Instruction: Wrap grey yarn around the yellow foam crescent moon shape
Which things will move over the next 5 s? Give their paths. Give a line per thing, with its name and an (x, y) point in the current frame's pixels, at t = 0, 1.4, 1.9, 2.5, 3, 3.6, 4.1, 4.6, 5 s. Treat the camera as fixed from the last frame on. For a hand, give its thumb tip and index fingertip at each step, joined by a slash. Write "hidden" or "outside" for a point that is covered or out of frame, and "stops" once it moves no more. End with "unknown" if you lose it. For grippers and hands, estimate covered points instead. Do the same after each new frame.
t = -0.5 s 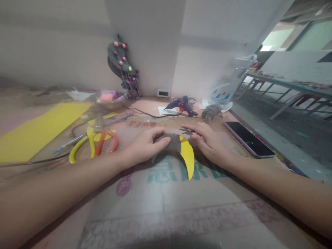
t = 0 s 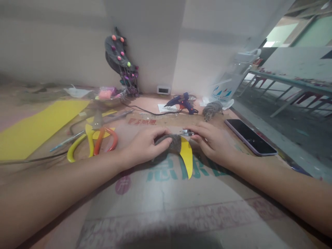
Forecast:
yellow foam crescent partly wrapped in grey yarn: (181, 146) (181, 146) (185, 134) (176, 136) (170, 128) (170, 128) (177, 133) stops
pink thread snips: (189, 133) (190, 131) (203, 137) (191, 159) (196, 162) (198, 163) stops
left hand: (170, 139)/(171, 143) (170, 139)/(171, 143) (167, 131)/(173, 128) (170, 129)/(170, 118) (163, 123)/(164, 122) (164, 123)/(165, 122) (169, 131)/(173, 128) (170, 141)/(179, 133) (170, 141)/(179, 135)
right hand: (192, 135)/(184, 130) (194, 134)/(187, 130) (193, 139)/(196, 130) (193, 144)/(187, 145) (187, 154)/(178, 150) (193, 191)/(180, 164) (190, 132)/(191, 140) stops

